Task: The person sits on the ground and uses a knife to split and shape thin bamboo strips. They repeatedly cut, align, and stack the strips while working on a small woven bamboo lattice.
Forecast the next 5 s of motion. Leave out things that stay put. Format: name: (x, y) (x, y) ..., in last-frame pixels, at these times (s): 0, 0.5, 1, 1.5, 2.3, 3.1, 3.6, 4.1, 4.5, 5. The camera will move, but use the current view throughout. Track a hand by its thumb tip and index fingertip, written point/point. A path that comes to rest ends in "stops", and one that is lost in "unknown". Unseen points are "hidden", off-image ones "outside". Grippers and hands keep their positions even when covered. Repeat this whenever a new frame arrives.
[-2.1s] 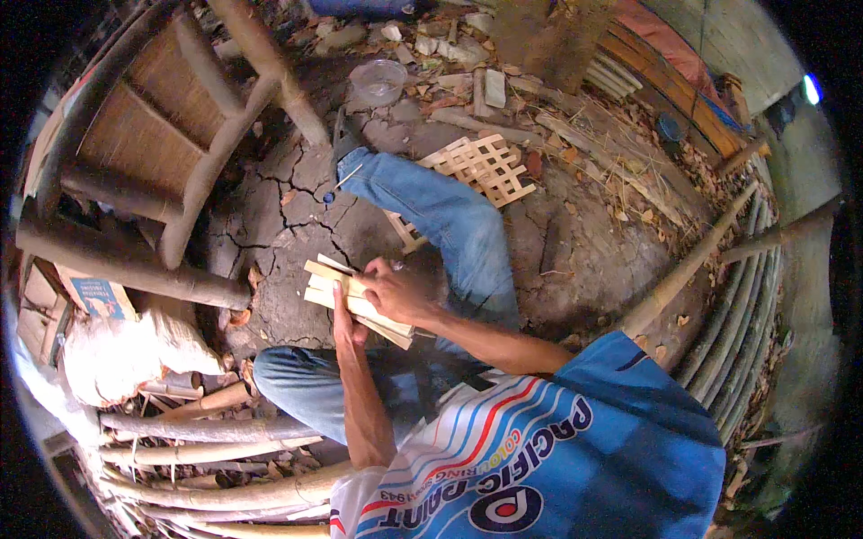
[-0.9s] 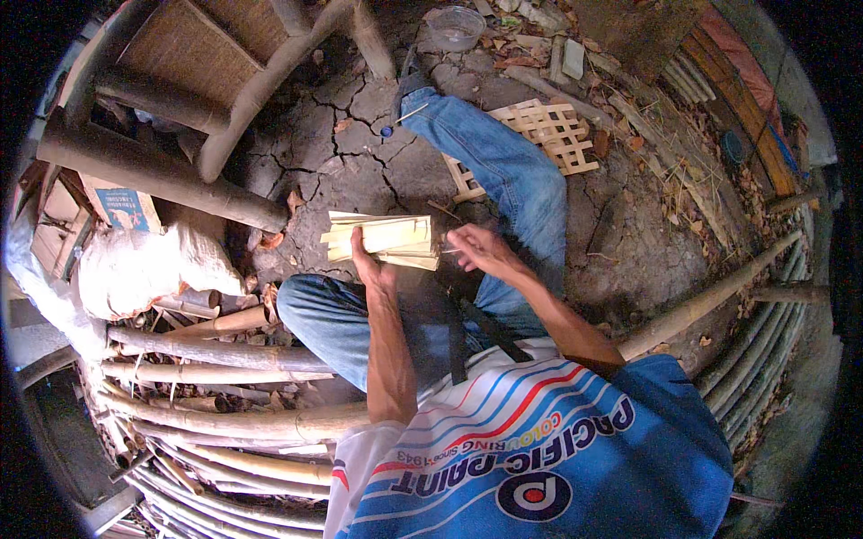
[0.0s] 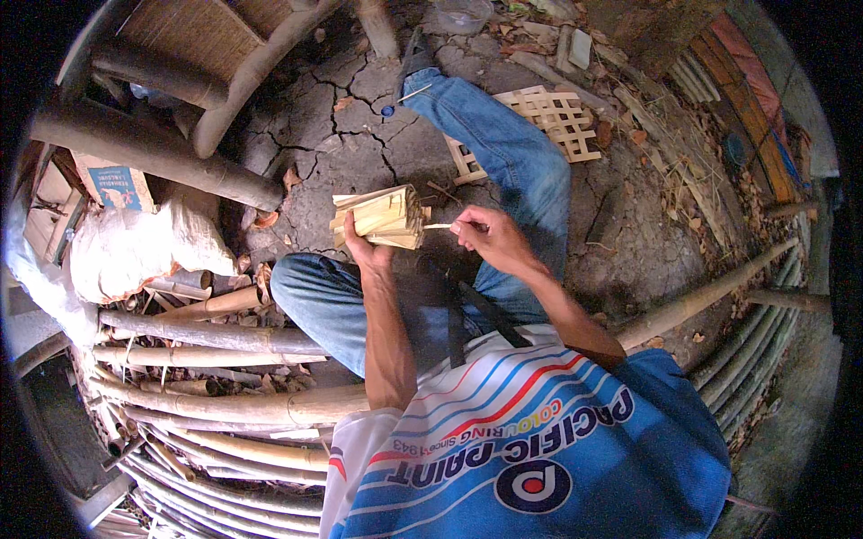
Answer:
bundle of bamboo strips: (380, 217) (376, 220) (409, 213) (390, 201) (402, 211) (384, 207) (406, 208) (391, 211) (379, 194) (402, 227)
left hand: (348, 213)/(364, 196) (347, 211)/(366, 198) (405, 193)/(406, 186) (390, 201)/(378, 183) (375, 198)/(390, 195) (391, 195)/(392, 207) (394, 198)/(396, 202) (343, 202)/(382, 197) (391, 193)/(351, 183) (368, 213)/(399, 199)
right hand: (454, 227)/(458, 233) (548, 147)/(564, 133) (418, 243)/(419, 219) (400, 235)/(404, 206) (395, 235)/(391, 210) (400, 233)/(398, 202) (403, 229)/(401, 211) (388, 230)/(389, 212) (364, 202)/(381, 179) (368, 225)/(395, 187)

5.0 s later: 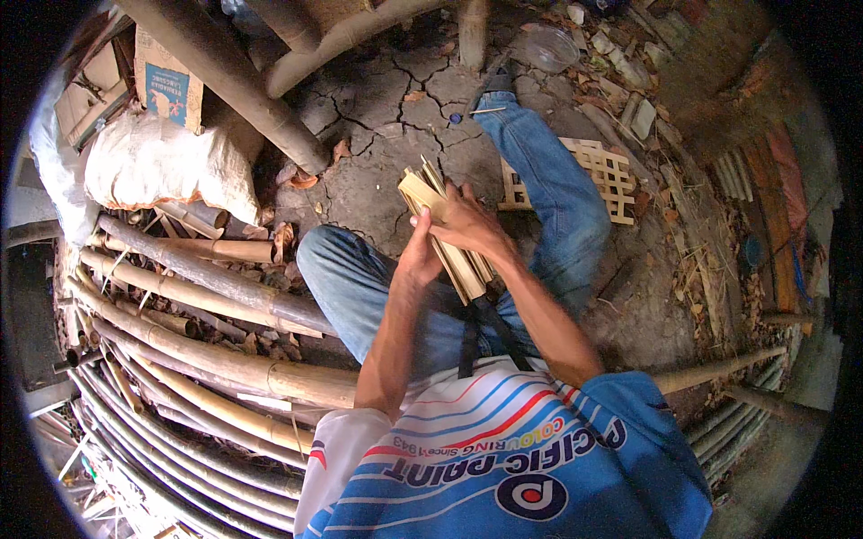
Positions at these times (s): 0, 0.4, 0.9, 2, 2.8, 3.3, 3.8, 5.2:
bundle of bamboo strips: (446, 232) (440, 237) (439, 233) (440, 237) (420, 232) (415, 229) (425, 233) (426, 224)
single flat bamboo strip: hidden hidden hidden hidden hidden (556, 219) (442, 196) (456, 189)
left hand: (421, 207)/(450, 204) (421, 203)/(451, 203) (415, 206)/(457, 201) (422, 207)/(458, 210) (392, 203)/(422, 196) (384, 209)/(417, 190) (413, 205)/(435, 201) (404, 205)/(442, 192)
right hand: (418, 219)/(450, 191) (438, 208)/(441, 191) (447, 206)/(450, 194) (480, 182)/(476, 173) (473, 265)/(475, 254) (651, 234)/(653, 225) (482, 244)/(483, 244) (475, 255)/(483, 251)

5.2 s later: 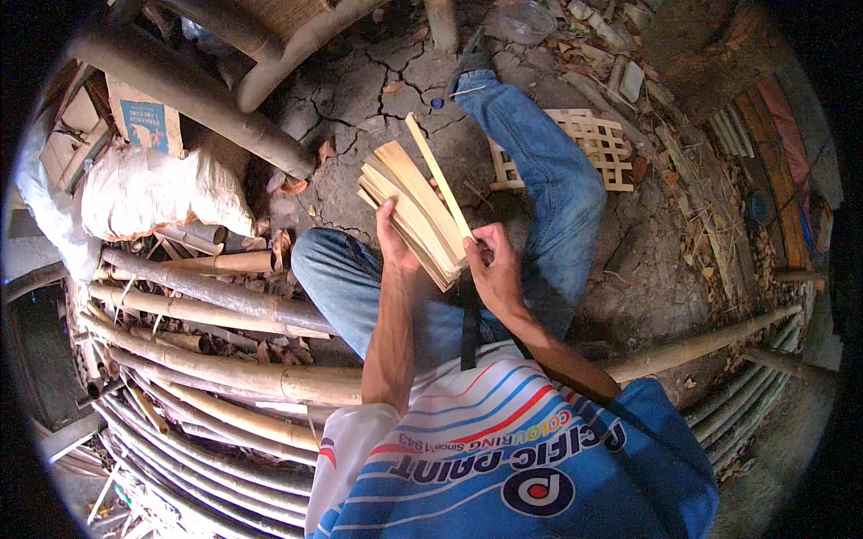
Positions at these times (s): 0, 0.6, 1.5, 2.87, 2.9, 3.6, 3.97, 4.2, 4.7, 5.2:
single flat bamboo strip: (438, 177) (434, 181) (430, 200) (457, 215) (455, 212) (451, 213) (453, 204) (471, 189) (452, 184) (449, 170)
left hand: (387, 200)/(425, 181) (391, 200)/(430, 191) (390, 201)/(419, 190) (397, 203)/(428, 186) (396, 203)/(428, 188) (401, 197)/(433, 190) (403, 197)/(429, 183) (401, 197)/(426, 188) (390, 196)/(412, 183) (384, 193)/(406, 173)
right hand: (466, 241)/(474, 236) (468, 243)/(477, 238) (479, 251)/(476, 234) (490, 255)/(475, 250) (489, 255)/(474, 251) (490, 244)/(490, 236) (483, 243)/(475, 239) (501, 230)/(493, 233) (490, 228)/(466, 223) (489, 192)/(489, 179)

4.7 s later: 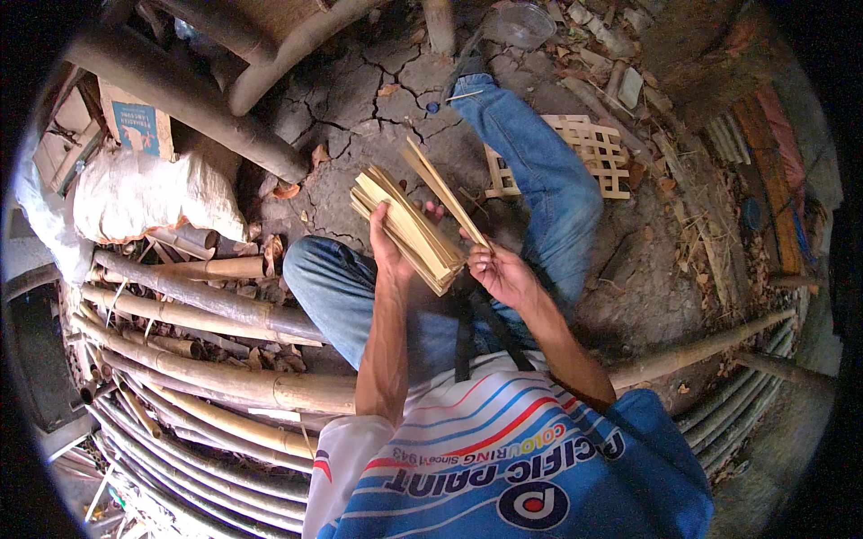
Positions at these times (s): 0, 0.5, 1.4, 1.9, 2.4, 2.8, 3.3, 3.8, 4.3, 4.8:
bundle of bamboo strips: (407, 229) (406, 228) (401, 229) (403, 228) (406, 229) (415, 235) (424, 243) (419, 238) (415, 235) (424, 241)
single flat bamboo strip: (448, 193) (444, 178) (420, 185) stops
left hand: (384, 204)/(406, 190) (378, 201)/(401, 180) (383, 208)/(403, 182) (384, 206)/(407, 184) (386, 204)/(416, 201) (407, 204)/(424, 206) (413, 209)/(430, 212) (407, 206)/(429, 208) (406, 218)/(429, 192) (414, 227)/(439, 215)
right hand: (486, 238)/(461, 232) (484, 200)/(484, 187) (448, 258)/(444, 231) (451, 259)/(443, 238) (456, 241)/(443, 240) (450, 253)/(449, 239) (446, 259)/(451, 245) (449, 257)/(448, 239) (454, 278)/(457, 258) (434, 184)/(433, 164)

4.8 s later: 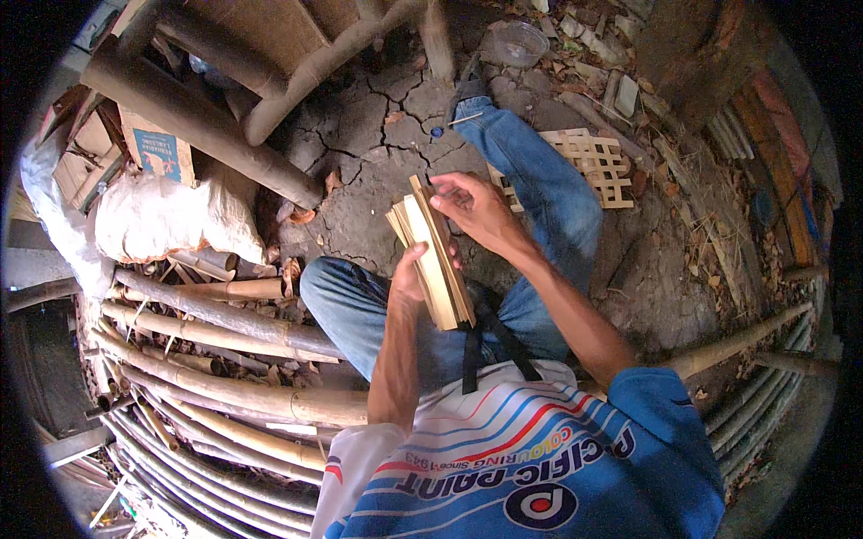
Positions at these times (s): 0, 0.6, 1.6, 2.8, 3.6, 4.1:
bundle of bamboo strips: (431, 259) (433, 258) (441, 255) (393, 213) (403, 233) (403, 233)
pair of flat bamboo strips: hidden hidden hidden (527, 237) (500, 252) (454, 242)
left hand: (421, 245)/(445, 234) (420, 246)/(447, 231) (429, 239)/(451, 235) (407, 200)/(394, 199) (416, 188)/(398, 184) (447, 246)/(443, 233)
right hand: (436, 204)/(435, 185) (434, 204)/(429, 187) (446, 203)/(447, 181) (533, 180)/(532, 173) (487, 198)/(482, 187) (460, 246)/(459, 235)

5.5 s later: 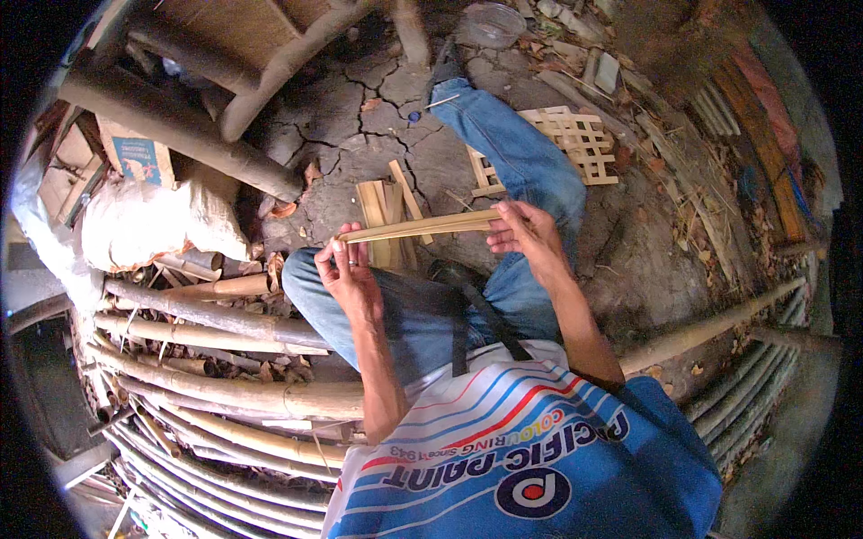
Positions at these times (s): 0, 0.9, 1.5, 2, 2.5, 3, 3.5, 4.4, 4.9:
pair of flat bamboo strips: (418, 226) (428, 233) (426, 240) (423, 227) (402, 230) (411, 238) (392, 273) (410, 290) (335, 312)
left hand: (337, 246)/(337, 244) (366, 244)/(353, 234) (363, 248)/(355, 239) (350, 258)/(340, 246) (335, 258)/(327, 246) (346, 252)/(338, 250) (316, 309)/(278, 299) (406, 300)/(407, 318) (338, 298)/(340, 315)
right hand: (507, 203)/(496, 213) (503, 225)/(493, 224) (498, 236)/(491, 238) (504, 200)/(497, 199) (485, 218)/(480, 217) (490, 232)/(485, 229) (447, 248)/(443, 249) (477, 250)/(469, 240) (583, 274)/(593, 268)

